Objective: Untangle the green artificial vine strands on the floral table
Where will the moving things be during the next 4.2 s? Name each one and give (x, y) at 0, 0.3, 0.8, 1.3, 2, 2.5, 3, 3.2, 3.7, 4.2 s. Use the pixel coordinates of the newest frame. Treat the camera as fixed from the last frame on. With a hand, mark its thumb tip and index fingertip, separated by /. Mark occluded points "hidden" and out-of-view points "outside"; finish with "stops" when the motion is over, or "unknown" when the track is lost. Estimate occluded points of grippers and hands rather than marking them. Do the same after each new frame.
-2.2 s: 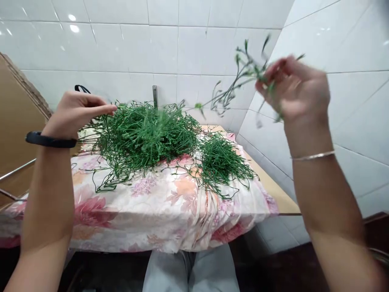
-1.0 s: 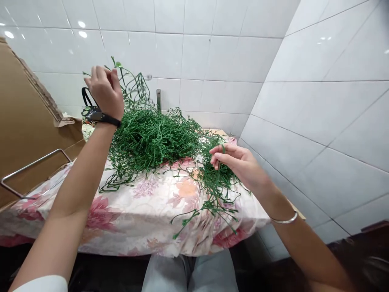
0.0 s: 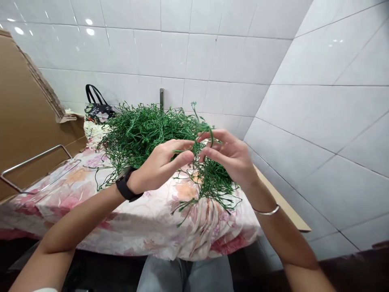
green branching artificial vine sprig: (199, 166) (188, 149) (185, 146) (192, 155) (199, 164) (199, 169) (193, 168) (193, 168) (195, 171) (193, 173)
left hand: (188, 149)/(196, 149) (184, 135)/(188, 124) (179, 129)/(183, 121) unknown
right hand: (205, 152)/(202, 139) (186, 170)/(183, 158) (204, 152)/(202, 148) (211, 138)/(204, 138) (209, 151)/(205, 149) (206, 157)/(200, 153) (204, 158)/(201, 153) (194, 168)/(197, 161) (194, 167)/(198, 169) (196, 171)/(193, 169)

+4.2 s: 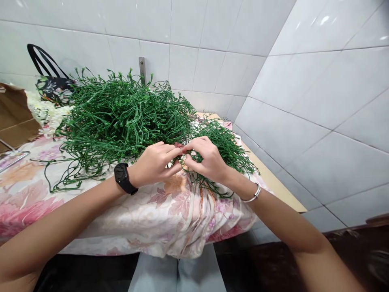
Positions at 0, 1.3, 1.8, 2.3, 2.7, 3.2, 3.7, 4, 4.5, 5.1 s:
green branching artificial vine sprig: (184, 158) (183, 157) (182, 160) (177, 163) (175, 159) (174, 152) (180, 152) (177, 153) (180, 158) (179, 159)
left hand: (181, 161)/(182, 155) (181, 151)/(177, 152) (182, 156)/(174, 161) (176, 152)/(166, 162) (174, 148)/(172, 149) (169, 149)/(181, 135) (175, 145)/(180, 140) (174, 142)/(174, 140) (180, 153)/(176, 151) (184, 151)/(168, 155)
right hand: (187, 155)/(183, 153) (185, 150)/(182, 148) (183, 157)/(188, 158) (198, 142)/(201, 151) (214, 121)/(211, 114) (203, 129)/(198, 128) (191, 144)/(188, 148) (196, 138)/(193, 136) (189, 148)/(191, 146) (197, 137)/(197, 138)

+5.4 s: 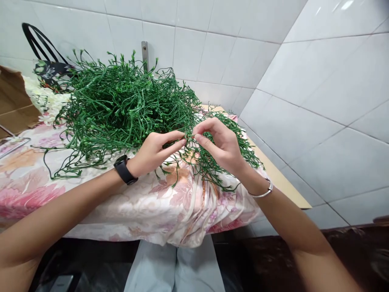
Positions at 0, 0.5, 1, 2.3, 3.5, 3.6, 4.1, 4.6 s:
green branching artificial vine sprig: (185, 150) (183, 152) (184, 152) (182, 159) (184, 155) (184, 155) (184, 155) (174, 148)
left hand: (186, 144)/(187, 140) (185, 143)/(177, 153) (181, 142)/(187, 139) (189, 159)/(186, 153) (191, 146)/(188, 150) (191, 146)/(187, 149) (186, 148)/(179, 154) (178, 136)/(176, 140)
right hand: (199, 136)/(199, 136) (191, 143)/(191, 139) (193, 140)/(194, 140) (189, 156)/(190, 157) (193, 141)/(198, 147) (192, 141)/(197, 147) (197, 138)/(200, 146) (226, 114)/(230, 121)

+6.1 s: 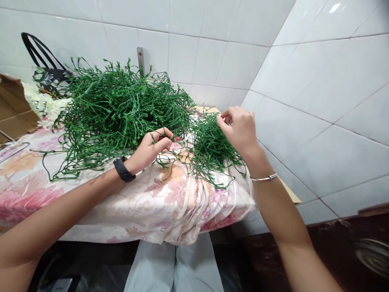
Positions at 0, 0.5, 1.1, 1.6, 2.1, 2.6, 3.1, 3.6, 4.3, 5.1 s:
green branching artificial vine sprig: (169, 149) (176, 151) (170, 147) (176, 148) (175, 145) (180, 154) (178, 151) (177, 157) (171, 149) (180, 154)
left hand: (172, 140)/(172, 141) (179, 146)/(180, 144) (172, 130)/(174, 132) (179, 146)/(177, 136) (176, 138)/(176, 133) (179, 149)/(184, 143) (180, 149)/(185, 133) (178, 153)/(172, 157) (174, 139)/(175, 135) (179, 150)/(177, 149)
right hand: (222, 116)/(222, 121) (185, 143)/(183, 141) (195, 131)/(194, 128) (189, 136)/(190, 130) (199, 133)/(196, 130) (183, 149)/(187, 141) (185, 146)/(183, 144) (183, 149)/(186, 152) (213, 119)/(214, 120) (184, 146)/(188, 151)

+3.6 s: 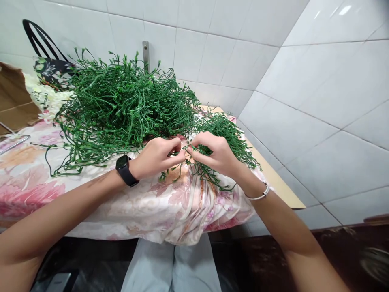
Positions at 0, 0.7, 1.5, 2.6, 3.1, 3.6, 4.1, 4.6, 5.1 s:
green branching artificial vine sprig: (184, 157) (177, 149) (186, 155) (180, 152) (184, 149) (179, 150) (181, 152) (191, 152) (189, 151)
left hand: (184, 153)/(178, 157) (181, 139)/(182, 134) (186, 150)/(183, 149) (181, 149)/(191, 128) (183, 145)/(188, 129) (179, 134)/(180, 127) (180, 133)/(176, 132) (192, 157)/(187, 150) (185, 147)/(182, 143)
right hand: (190, 149)/(192, 152) (221, 119)/(221, 120) (191, 147)/(194, 151) (208, 130)/(204, 125) (193, 141)/(194, 138) (194, 138)/(197, 142) (197, 137)/(196, 136) (196, 137)/(198, 141) (201, 137)/(199, 138)

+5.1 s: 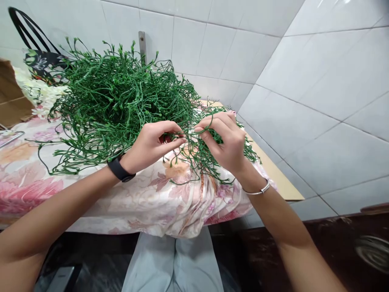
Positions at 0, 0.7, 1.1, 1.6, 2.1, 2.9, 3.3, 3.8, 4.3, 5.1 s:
green branching artificial vine sprig: (190, 144) (185, 155) (183, 155) (185, 154) (186, 155) (187, 152) (186, 151) stops
left hand: (186, 141)/(182, 137) (185, 148)/(183, 145) (181, 144)/(173, 150) (186, 141)/(176, 151) (188, 145)/(182, 150) (185, 142)/(178, 148) (183, 142)/(175, 148) (190, 139)/(177, 150) (193, 133)/(179, 147) (188, 128)/(176, 141)
right hand: (201, 130)/(199, 130) (187, 143)/(185, 140) (186, 140)/(185, 143) (192, 136)/(193, 143) (194, 138)/(198, 148) (194, 136)/(193, 139) (195, 141)/(198, 147) (194, 130)/(196, 137) (195, 126)/(198, 135) (197, 121)/(198, 130)

